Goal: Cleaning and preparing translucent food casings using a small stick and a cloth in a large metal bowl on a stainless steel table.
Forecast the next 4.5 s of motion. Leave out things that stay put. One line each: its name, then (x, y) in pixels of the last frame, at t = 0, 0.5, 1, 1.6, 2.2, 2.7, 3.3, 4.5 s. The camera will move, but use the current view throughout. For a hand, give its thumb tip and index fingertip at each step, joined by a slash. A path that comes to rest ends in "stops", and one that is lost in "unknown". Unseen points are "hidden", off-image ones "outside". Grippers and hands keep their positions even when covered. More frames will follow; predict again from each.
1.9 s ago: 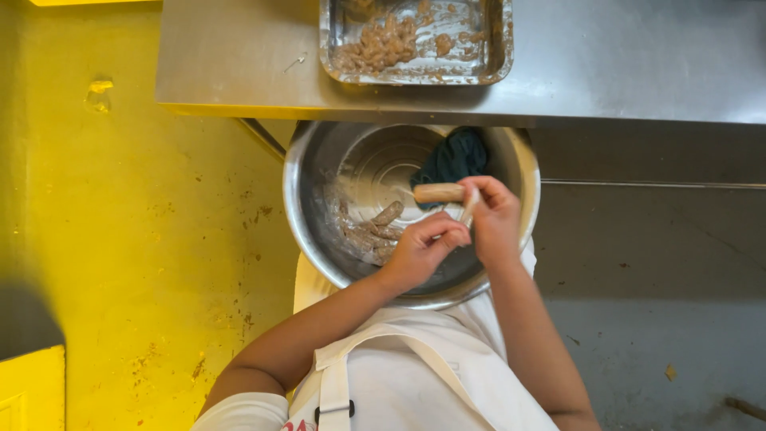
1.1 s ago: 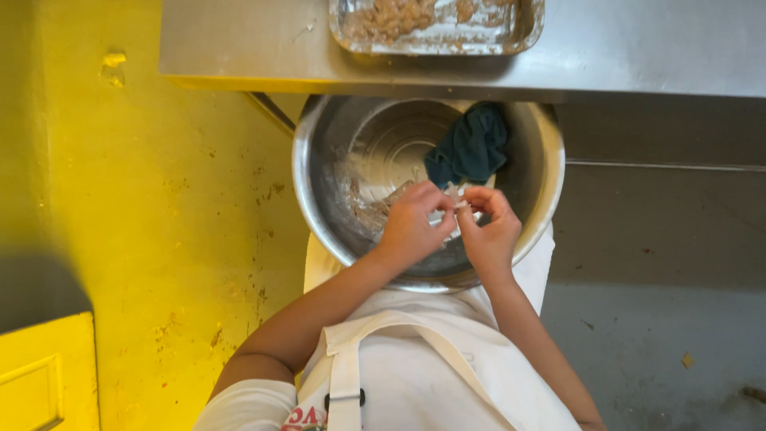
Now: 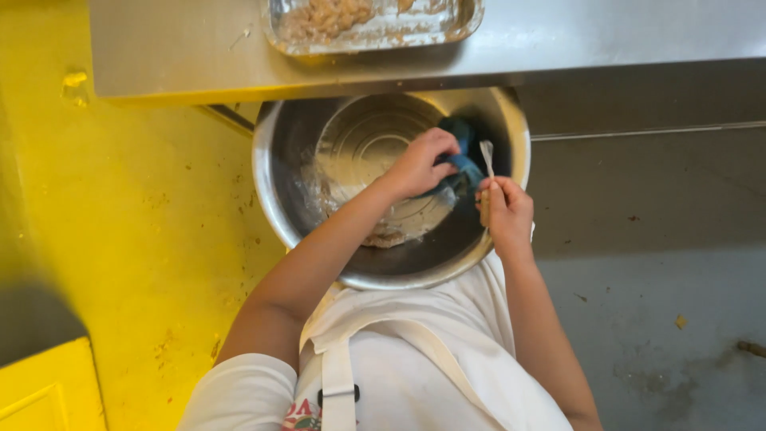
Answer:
dark teal cloth: (461, 162) (454, 200) (435, 141) stops
sausage in translucent casing: (486, 204) (478, 194) (452, 170) hidden hidden hidden hidden hidden
sausage in translucent casing: hidden hidden hidden (396, 170) (402, 177) (401, 197) (407, 179) (406, 176)
left hand: (455, 174)/(457, 155) (478, 173)/(474, 163) (452, 184)/(458, 147) (385, 214)/(381, 209) (393, 153)/(406, 175) (269, 74)/(249, 44) (389, 155)/(387, 159) (415, 169)/(413, 173)
right hand: (493, 184)/(481, 185) (479, 185)/(466, 183) (475, 167)/(470, 166) (395, 180)/(402, 176) (404, 187)/(390, 179) (405, 199)/(395, 206) (427, 150)/(424, 146) (413, 175)/(412, 180)

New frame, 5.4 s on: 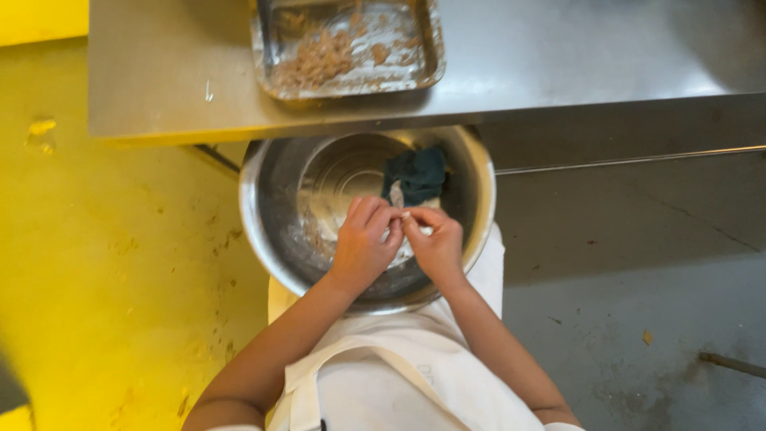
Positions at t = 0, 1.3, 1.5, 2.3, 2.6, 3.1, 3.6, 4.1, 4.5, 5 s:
dark teal cloth: (416, 174) (424, 170) (427, 175) (346, 215) stops
sausage in translucent casing: (400, 218) (447, 230) (426, 213) hidden hidden hidden hidden hidden hidden hidden
sausage in translucent casing: hidden hidden hidden hidden (370, 216) (377, 205) (365, 237) (373, 217) (372, 213) (383, 212)
left hand: (397, 216)/(400, 213) (420, 211)/(418, 195) (427, 195)/(424, 198) unknown
right hand: (406, 216)/(402, 210) (446, 212)/(440, 211) (425, 208)/(422, 213) (350, 240)/(352, 236) (369, 205)/(363, 211) (384, 214)/(370, 208) (372, 220)/(368, 233) (383, 210)/(375, 210) (389, 188)/(388, 181) (388, 203)/(382, 206)

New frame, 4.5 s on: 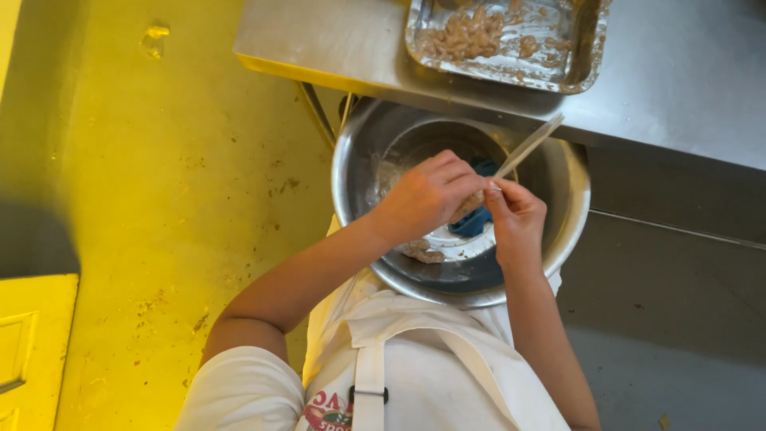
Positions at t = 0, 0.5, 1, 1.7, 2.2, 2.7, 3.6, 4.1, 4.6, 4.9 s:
dark teal cloth: (475, 210) (475, 210) (475, 210) (475, 210) (475, 210) (498, 201) (517, 188) (493, 174) stops
sausage in translucent casing: (469, 204) (475, 207) (481, 183) (470, 219) (469, 226) (506, 248) (526, 224) hidden hidden hidden
sausage in translucent casing: hidden hidden hidden hidden hidden hidden hidden (415, 252) (461, 244) (479, 249)
left hand: (479, 187)/(483, 187) (375, 28)/(377, 21) (491, 214)/(494, 223) (466, 219)/(466, 218) (467, 222)/(470, 220) (483, 200)/(489, 190) (520, 193)/(521, 166) (503, 47)/outside (479, 238)/(497, 238) (496, 219)/(500, 195)
right hand: (489, 185)/(488, 178) (483, 199)/(476, 200) (502, 190)/(499, 187) (475, 220)/(475, 211) (473, 222)/(472, 217) (519, 227)/(511, 224) (536, 210)/(526, 209) (430, 264)/(433, 255) (515, 218)/(482, 226) (494, 219)/(481, 221)

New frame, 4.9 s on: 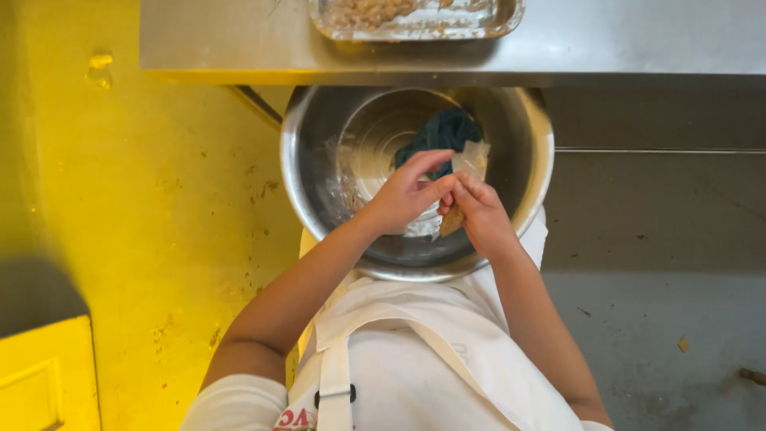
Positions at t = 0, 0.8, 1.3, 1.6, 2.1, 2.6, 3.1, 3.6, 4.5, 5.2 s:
sausage in translucent casing: (454, 217) (452, 202) (422, 209) (438, 209) (433, 179) (444, 184) (457, 176) (430, 211) (448, 200) (517, 208)
small thin stick: (274, 8) (274, 8) (274, 8) (325, 54) (418, 138) (446, 171) (352, 80) (275, 5) stops
left hand: (451, 186)/(452, 160) (457, 173)/(471, 181) (417, 149)/(427, 172) (298, 43)/(287, 27) (391, 133)/(401, 131) (431, 170)/(440, 170) (299, 18)/(299, 5) (432, 128)/(439, 147) (446, 198)/(447, 190) (351, 9)/(357, 6)
right hand: (456, 184)/(444, 189) (440, 193)/(420, 171) (433, 190)/(415, 184) (434, 208)/(425, 221) (449, 153)/(443, 150) (464, 152)/(456, 152) (480, 160)/(463, 168) (439, 190)/(427, 191) (455, 199)/(451, 203) (526, 185)/(508, 197)

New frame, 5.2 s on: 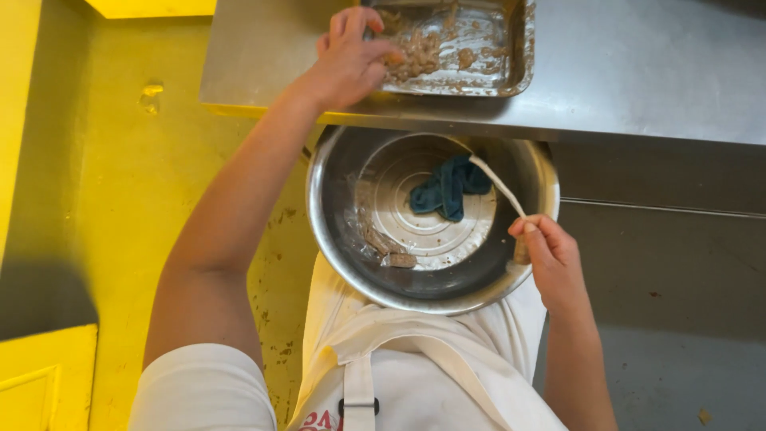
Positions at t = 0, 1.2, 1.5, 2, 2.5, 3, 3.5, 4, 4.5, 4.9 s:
dark teal cloth: (449, 187) (449, 187) (449, 187) (449, 187) (449, 187) (449, 187) (471, 207) (473, 211) (465, 241) (461, 231)
sausage in translucent casing: (523, 247) (428, 201) (438, 221) (441, 248) (434, 256) (467, 246) (509, 245) (485, 255) (500, 240) (491, 233)
left hand: (384, 64)/(389, 61) (431, 224)/(435, 223) (440, 212)/(443, 206) (438, 246)/(437, 244) (434, 245)/(433, 241) (470, 219)/(467, 216) (493, 237)/(493, 211) (482, 186)/(490, 175) (493, 225)/(499, 209) (487, 226)/(489, 209)
right hand: (530, 224)/(513, 234) (451, 207)/(447, 207) (445, 224)/(446, 216) (448, 244)/(446, 236) (443, 244)/(450, 238) (469, 232)/(460, 231) (502, 239)/(498, 241) (486, 250)/(482, 254) (489, 225)/(483, 230) (483, 227)/(477, 235)

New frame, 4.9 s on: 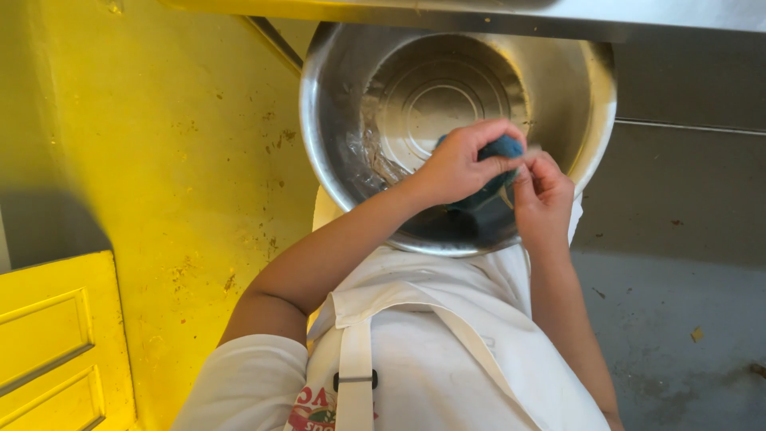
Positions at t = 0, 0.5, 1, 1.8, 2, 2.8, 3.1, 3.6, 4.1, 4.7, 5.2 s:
sausage in translucent casing: (524, 171) (511, 161) hidden hidden hidden hidden hidden hidden hidden hidden hidden
sausage in translucent casing: hidden hidden (409, 196) (473, 150) (463, 149) (467, 138) (474, 157) (485, 151) (484, 127) (457, 190) (470, 182)
small thin stick: outside outside outside outside outside (416, 74) hidden hidden hidden hidden hidden
left hand: (522, 165)/(526, 143) (512, 168)/(516, 105) (457, 63)/(468, 4) (479, 121)/(493, 144) (462, 119)/(470, 143) (393, 75)/(417, 63) (472, 113)/(461, 133) outside (491, 161)/(498, 175) (469, 153)/(473, 142) (465, 178)/(463, 181)
right hand: (514, 164)/(506, 174) (533, 154)/(524, 147) (407, 203)/(410, 199) (466, 157)/(453, 152) (460, 157)/(447, 160) (503, 118)/(491, 114) (506, 115)/(494, 119) (493, 140)/(482, 148) (516, 119)/(509, 120) (474, 178)/(470, 171) (475, 179)/(474, 171)

